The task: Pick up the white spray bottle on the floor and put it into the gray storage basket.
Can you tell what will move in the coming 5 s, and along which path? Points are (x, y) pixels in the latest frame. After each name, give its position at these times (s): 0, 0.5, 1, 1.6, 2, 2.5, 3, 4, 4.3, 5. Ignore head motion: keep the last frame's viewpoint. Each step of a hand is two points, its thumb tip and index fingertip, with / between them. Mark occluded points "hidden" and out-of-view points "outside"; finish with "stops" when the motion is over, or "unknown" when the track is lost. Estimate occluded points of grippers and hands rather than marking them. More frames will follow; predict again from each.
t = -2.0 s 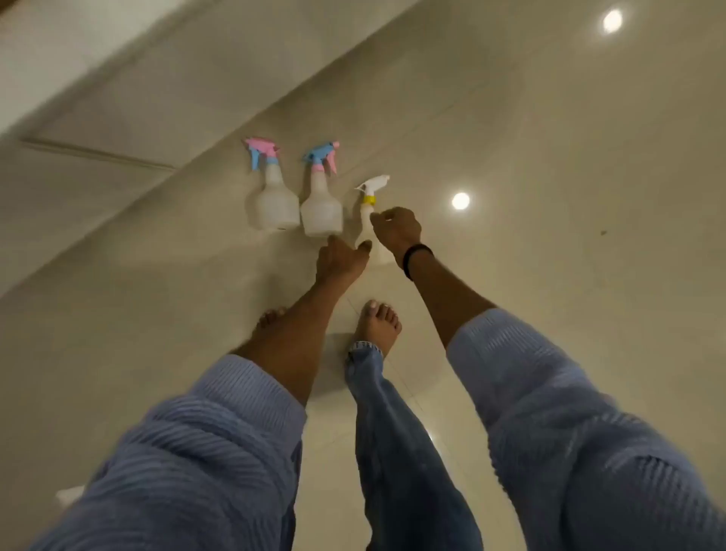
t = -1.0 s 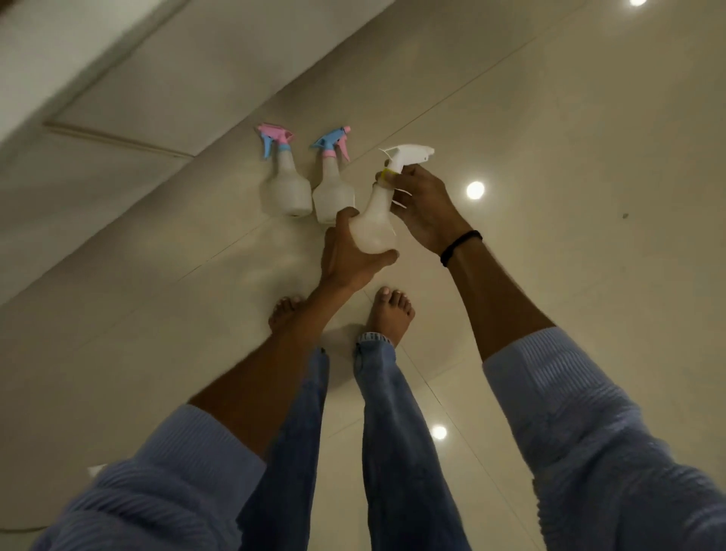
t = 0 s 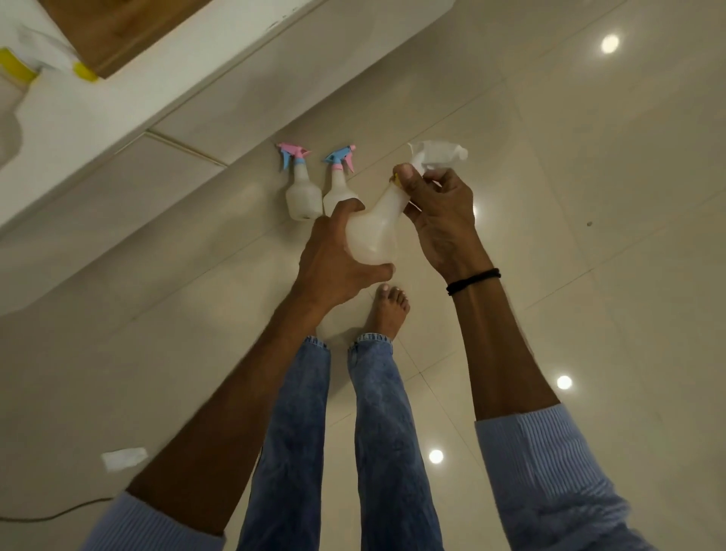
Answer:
spray bottle with white head and yellow collar: (381, 219) (375, 205) (372, 197) (372, 198) (377, 219) (379, 225) (375, 219) (366, 208) (382, 218) (348, 229)
left hand: (397, 269)/(362, 207) (396, 251)/(354, 193) (391, 242)/(345, 184) (382, 243)/(342, 176) (382, 273)/(360, 200) (388, 279)/(365, 207) (388, 271)/(358, 203) (385, 260)/(338, 196) (398, 278)/(367, 209) (387, 278)/(318, 214)
right hand: (401, 173)/(405, 171) (402, 150)/(391, 150) (399, 148)/(392, 147) (401, 163)/(402, 151) (415, 183)/(401, 162) (397, 179)/(392, 172) (407, 173)/(388, 168) (396, 169)/(402, 179) (409, 166)/(393, 154) (352, 165)/(360, 191)

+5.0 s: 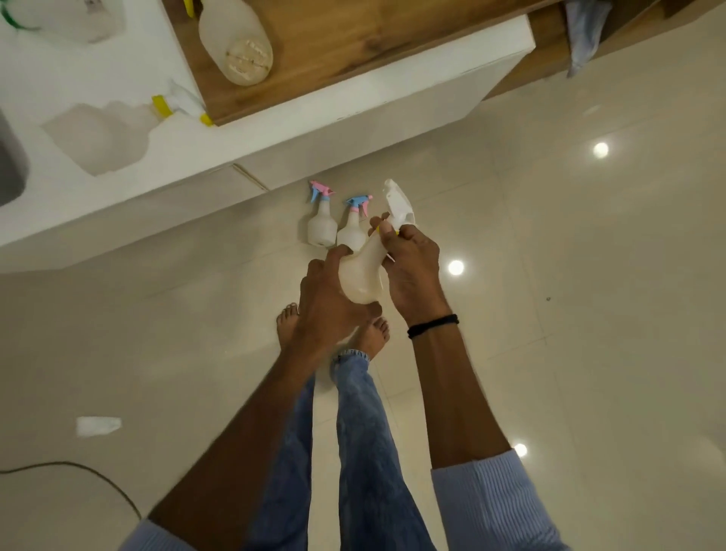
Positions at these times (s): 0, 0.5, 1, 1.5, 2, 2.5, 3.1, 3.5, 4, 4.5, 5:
spray bottle with white head and yellow collar: (366, 265) (296, 264) outside outside outside outside outside outside outside outside outside
left hand: (384, 302)/(347, 250) (329, 311)/(277, 248) outside outside outside outside outside outside outside outside outside
right hand: (378, 226)/(378, 242) (285, 233)/(288, 218) outside outside outside outside outside outside outside outside outside

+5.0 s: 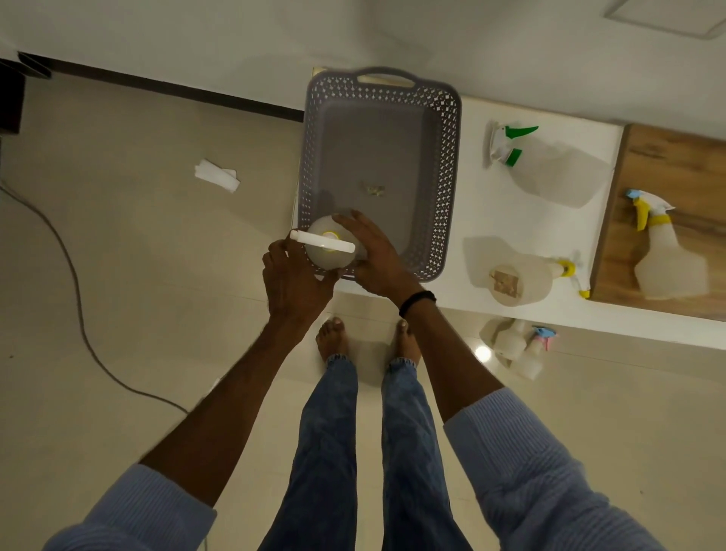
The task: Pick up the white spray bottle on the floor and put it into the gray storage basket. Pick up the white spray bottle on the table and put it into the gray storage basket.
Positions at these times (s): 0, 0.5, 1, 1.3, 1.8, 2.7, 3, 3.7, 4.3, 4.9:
translucent spray bottle with yellow nozzle: (524, 278) (524, 278) (524, 278) (530, 273) (521, 284) (514, 279) (530, 297) (565, 352) (565, 355) (564, 357)
white spray head with yellow nozzle: (580, 276) (580, 276) (580, 276) (580, 276) (580, 276) (563, 228) (585, 245) (643, 278) (632, 266) (610, 253)
left hand: (344, 273)/(295, 241) (379, 302)/(359, 287) (536, 304)/(513, 272) (558, 277)/(530, 252) (536, 292)/(515, 263) (529, 310)/(507, 258) (551, 337)/(528, 273) (607, 399)/(568, 315) (604, 392)/(560, 320) (604, 396)/(558, 324)
right hand: (341, 270)/(341, 221) (421, 287)/(415, 262) (560, 323)/(563, 316) (576, 286)/(544, 296) (546, 296)/(548, 277) (559, 218)/(562, 233) (597, 250)/(588, 252) (675, 312)/(656, 308) (661, 295)/(618, 288) (649, 302)/(617, 288)

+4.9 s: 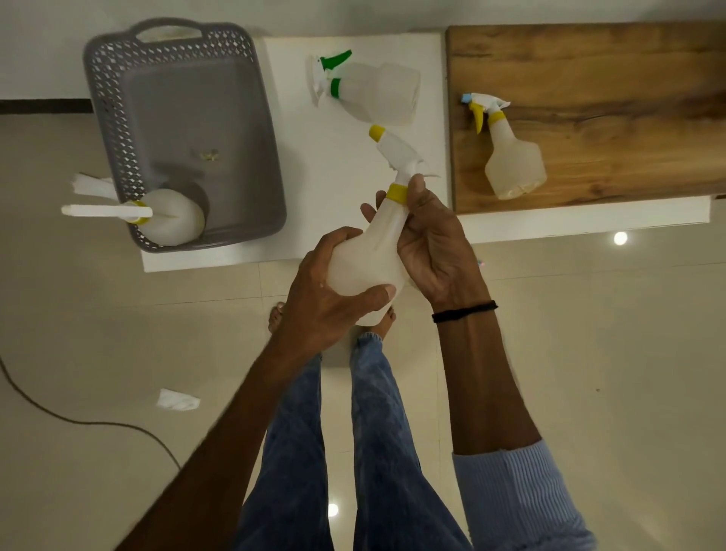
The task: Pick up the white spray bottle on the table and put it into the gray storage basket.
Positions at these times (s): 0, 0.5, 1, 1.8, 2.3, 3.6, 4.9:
translucent spray bottle with yellow nozzle: (369, 266) (363, 261) (383, 271) (357, 265) (355, 267) (235, 197) (241, 210)
white spray head with yellow nozzle: (399, 153) (411, 167) (422, 136) (414, 167) (411, 174) (234, 184) (217, 196)
left hand: (390, 289)/(355, 235) (391, 282)/(352, 228) (381, 283)/(378, 237) (369, 270)/(349, 227) (364, 275)/(348, 229) (241, 218)/(208, 189) (350, 220)/(335, 205)
right hand: (408, 187)/(390, 183) (398, 192)/(384, 183) (412, 171)/(382, 165) (404, 184)/(387, 188) (406, 197)/(385, 175) (212, 213)/(230, 182) (393, 182)/(407, 165)

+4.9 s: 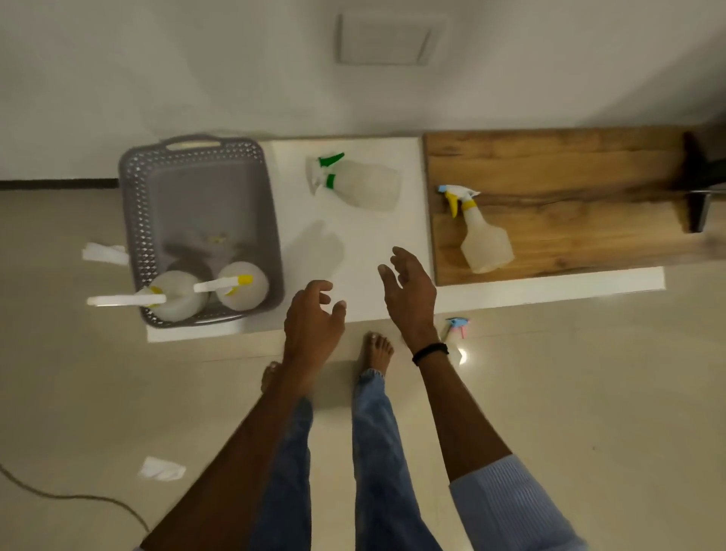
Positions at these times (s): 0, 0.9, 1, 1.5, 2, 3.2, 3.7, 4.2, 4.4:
spray bottle with yellow trigger and blue nozzle: (483, 239) (491, 229) (482, 230) (308, 168) (163, 205) (163, 237) stops
spray bottle with green trigger: (363, 184) (363, 184) (363, 184) (363, 184) (363, 184) (363, 184) (351, 181) (360, 182) (323, 177)
left hand: (344, 299)/(331, 286) (466, 222)/(448, 211) (458, 208)/(445, 198) (297, 140)/(284, 118) (144, 212)/(127, 171) (114, 261)/(103, 224) (108, 228)/(85, 198) (262, 167)/(238, 154) (268, 139)/(257, 143)
right hand: (381, 267)/(393, 251) (472, 244)/(503, 219) (479, 241)/(491, 214) (315, 193)/(302, 136) (154, 238)/(164, 182) (192, 239)/(176, 198) (338, 204)/(358, 159) (358, 213)/(372, 165) (315, 214)/(336, 157)

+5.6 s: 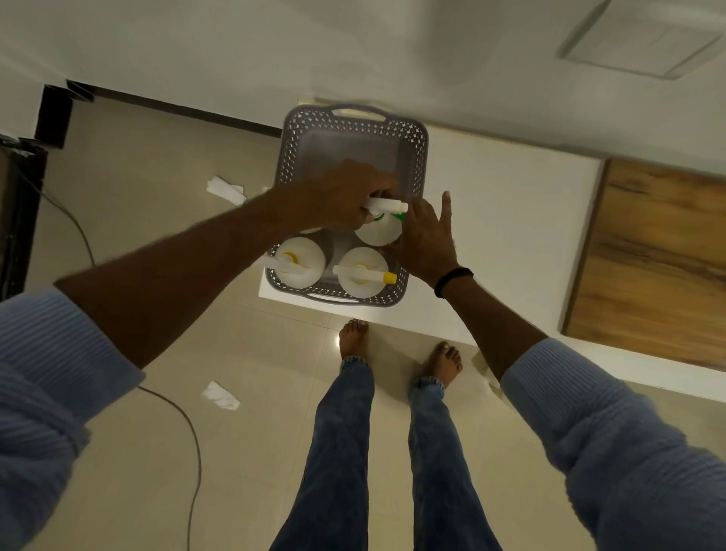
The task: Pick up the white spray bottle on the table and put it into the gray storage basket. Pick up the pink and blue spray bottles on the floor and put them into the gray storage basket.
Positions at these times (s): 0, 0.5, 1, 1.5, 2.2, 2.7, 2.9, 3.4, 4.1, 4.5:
spray bottle with blue head and pink trigger: (525, 392) (525, 392) (525, 392) (525, 392) (528, 394) (522, 391) (535, 402) (628, 481) (584, 364) (405, 142)

